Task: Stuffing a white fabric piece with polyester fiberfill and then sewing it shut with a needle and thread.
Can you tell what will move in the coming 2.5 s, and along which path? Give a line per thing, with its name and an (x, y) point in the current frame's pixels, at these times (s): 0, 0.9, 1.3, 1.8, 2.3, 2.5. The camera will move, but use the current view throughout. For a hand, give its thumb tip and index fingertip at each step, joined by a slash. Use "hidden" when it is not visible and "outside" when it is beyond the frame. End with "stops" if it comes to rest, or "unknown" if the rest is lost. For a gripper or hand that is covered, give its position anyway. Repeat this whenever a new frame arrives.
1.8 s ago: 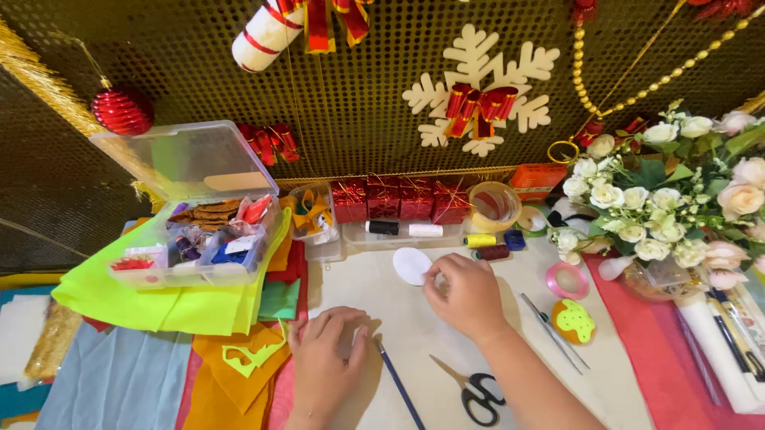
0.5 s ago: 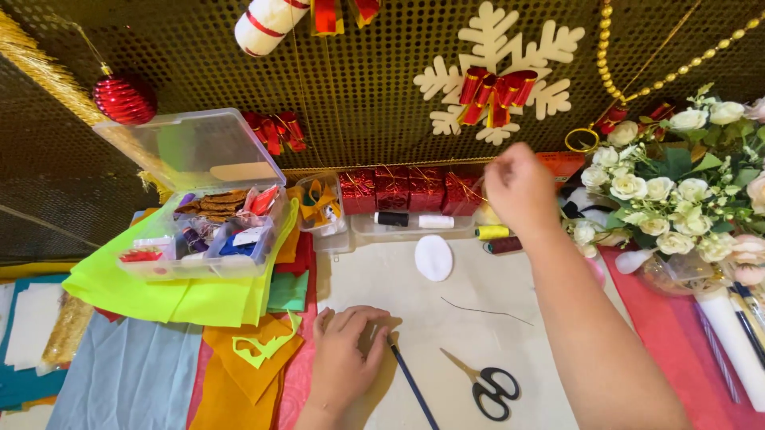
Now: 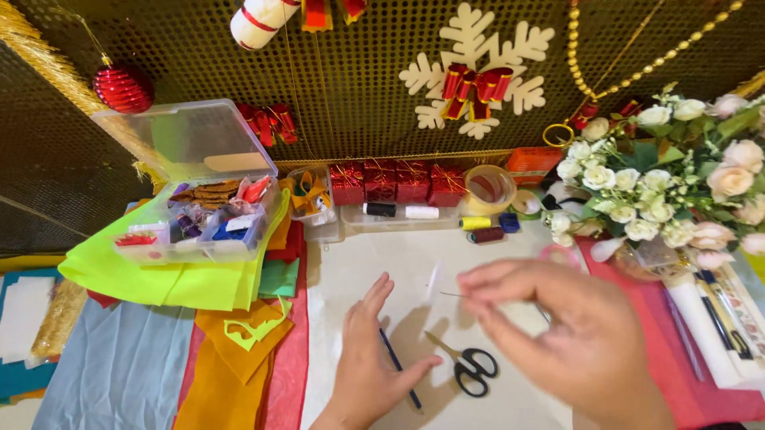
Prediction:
white oval felt face piece: (432, 281) (392, 356) (386, 341) (389, 354) (384, 368) (384, 368)
sewing needle with white thread: (452, 294) (483, 323) (491, 332) stops
blue pencil: (398, 364) (398, 364) (398, 364) (442, 335) (450, 362) (450, 362)
black-handled scissors: (464, 362) (464, 362) (464, 362) (499, 354) (490, 372) (490, 372)
left hand: (441, 361)/(389, 283) (385, 366)/(376, 347) (372, 358)/(371, 346) (368, 370)/(384, 342) outside/(312, 427) outside
right hand: (481, 320)/(484, 306) (497, 320)/(493, 313) (442, 377)/(442, 367) (459, 376)/(456, 364) outside outside

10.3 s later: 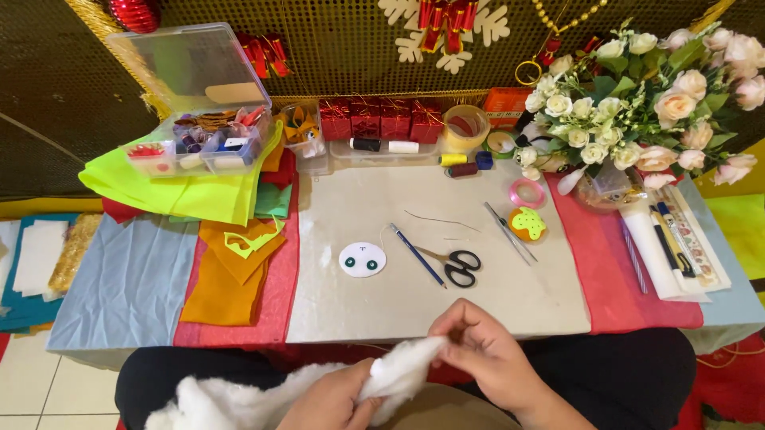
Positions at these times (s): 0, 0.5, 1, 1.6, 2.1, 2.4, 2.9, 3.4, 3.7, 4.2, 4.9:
large mass of white fiberfill: (263, 399) (237, 402) (210, 400) (216, 380) stops
long metal tweezers: (510, 233) (510, 233) (510, 233) (510, 233) (510, 233) (510, 233) (496, 240) (491, 286) (489, 325) (437, 370) (467, 374)
small tuft of white fiberfill: hidden (428, 376) (493, 336) (399, 336) (413, 341) (410, 319) (401, 320) (396, 320) (400, 320) (407, 328) (404, 328)
left hand: (370, 406)/(385, 376) (350, 424)/(362, 406) (269, 405)/(287, 348) (397, 343)/(387, 319) (402, 334)/(408, 320) (391, 325)/(413, 314) (389, 333)/(394, 329) (390, 330)/(390, 307) (391, 327)/(388, 318) (396, 336)/(405, 317) (399, 328)/(408, 325)
right hand: (445, 361)/(438, 335) (465, 367)/(468, 357) (488, 321)/(487, 289) (419, 359)/(432, 329) (427, 343)/(416, 328) (415, 362)/(396, 341) (516, 267)/(522, 249) (466, 318)/(454, 306) (459, 330)/(447, 322) (416, 373)/(407, 361) (421, 369)/(424, 349)

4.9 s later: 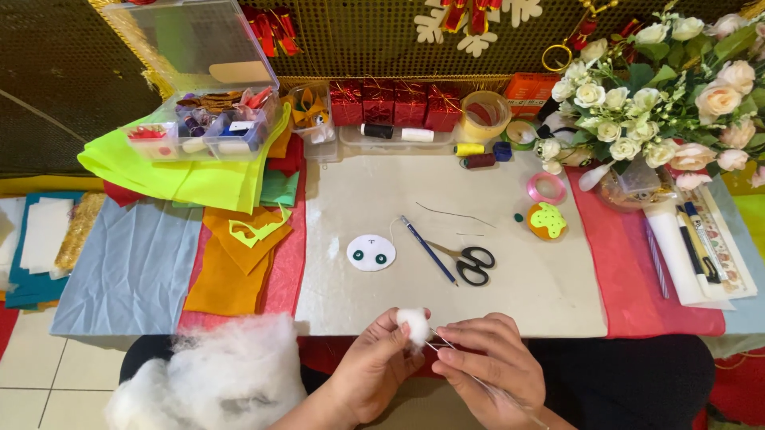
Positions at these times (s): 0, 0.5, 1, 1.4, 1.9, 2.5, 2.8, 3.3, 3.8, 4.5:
white oval felt face piece: (371, 253) (371, 253) (374, 252) (402, 284) (410, 301) (414, 311) (424, 317) (436, 315) (414, 309) (416, 320)
long metal tweezers: (484, 382) (534, 319) (543, 315) (540, 311) (540, 317) (500, 364) (492, 354) (481, 325) (514, 315) (458, 308)
small tuft of white fiberfill: (414, 326) (453, 301) (463, 300) (460, 297) (447, 311) (427, 346) (426, 363) (422, 371) (439, 350) (416, 319)
left hand: (408, 324)/(417, 321) (387, 281)/(380, 242) (365, 263)/(361, 253) (401, 289)/(403, 285) (417, 312)/(413, 303) (424, 323)/(422, 310) (423, 329)/(426, 306) (429, 340)/(443, 299) (417, 316)/(414, 296) (427, 319)/(421, 306)
right hand: (432, 371)/(437, 351) (499, 316)/(502, 300) (515, 308)/(517, 294) (511, 303)/(513, 290) (496, 321)/(499, 312) (449, 371)/(442, 370) (446, 369)/(444, 369) (444, 351)/(446, 344) (473, 330)/(481, 324) (423, 320)/(418, 311)

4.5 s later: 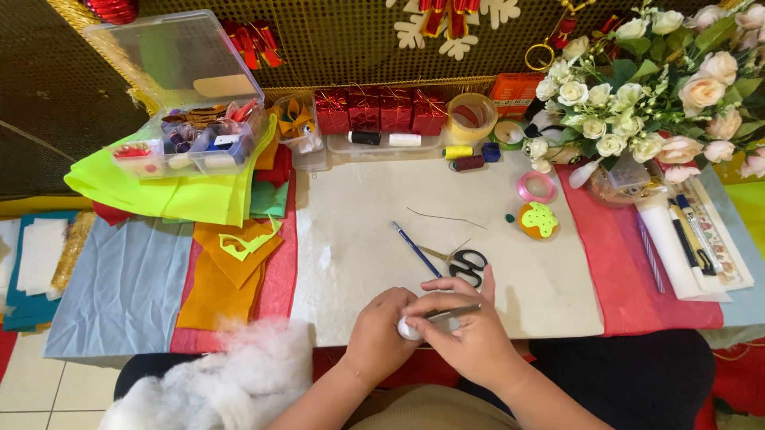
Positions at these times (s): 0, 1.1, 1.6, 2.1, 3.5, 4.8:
white oval felt face piece: (409, 327) (412, 323) (413, 333) (416, 331) (399, 291) (376, 279)
large mass of white fiberfill: (218, 383) (218, 383) (218, 383) (218, 383) (218, 383) (203, 402)
long metal tweezers: (448, 314) (455, 316) (432, 324) (424, 323) (444, 304) (400, 339)
left hand: (422, 326)/(415, 313) (425, 328)/(413, 310) (421, 329)/(416, 318) (419, 328)/(420, 286) (395, 291)/(397, 277) (362, 385)/(360, 377)
right hand: (416, 327)/(410, 318) (460, 331)/(464, 309) (433, 337)/(422, 317) (429, 342)/(419, 324) (460, 313)/(449, 305) (382, 383)/(368, 320)

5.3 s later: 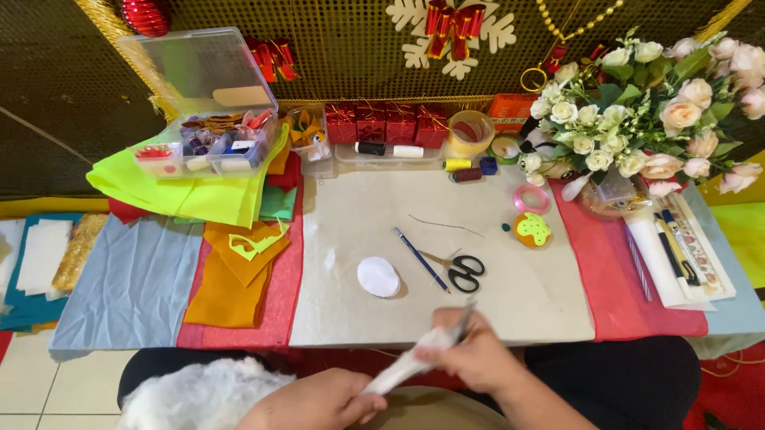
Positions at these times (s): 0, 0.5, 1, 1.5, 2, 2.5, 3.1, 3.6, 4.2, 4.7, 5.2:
white oval felt face piece: (378, 277) (378, 277) (378, 277) (378, 277) (378, 277) (378, 277) (378, 277) (380, 284) (411, 321) (413, 320) (417, 324)
long metal tweezers: (463, 324) (522, 280) (512, 285) (462, 334) (495, 323) (480, 366) (491, 346) (508, 292) (497, 306) (490, 300) (500, 309)
small tuft of white fiberfill: (418, 356) (471, 293) (408, 309) (400, 306) (418, 315) (426, 312) (430, 328) (444, 295) (429, 321) hidden hidden
left hand: (369, 410)/(358, 421) (347, 364)/(326, 281) (392, 317)/(401, 297) (393, 318)/(407, 294) (406, 322)/(408, 309) (412, 319)/(416, 304) (416, 321)/(425, 308) (376, 300)/(385, 258) (412, 339)/(425, 300) (405, 336)/(424, 311) (408, 346)/(427, 313)
right hand: (430, 347)/(447, 332) (483, 307)/(473, 281) (491, 302)/(471, 298) (455, 342)/(417, 327) (453, 319)/(446, 314) (433, 344)/(428, 325) (445, 335)/(445, 314) (485, 285)/(480, 270) (456, 304)/(453, 288) (454, 300)/(449, 280) (468, 308)/(456, 293)

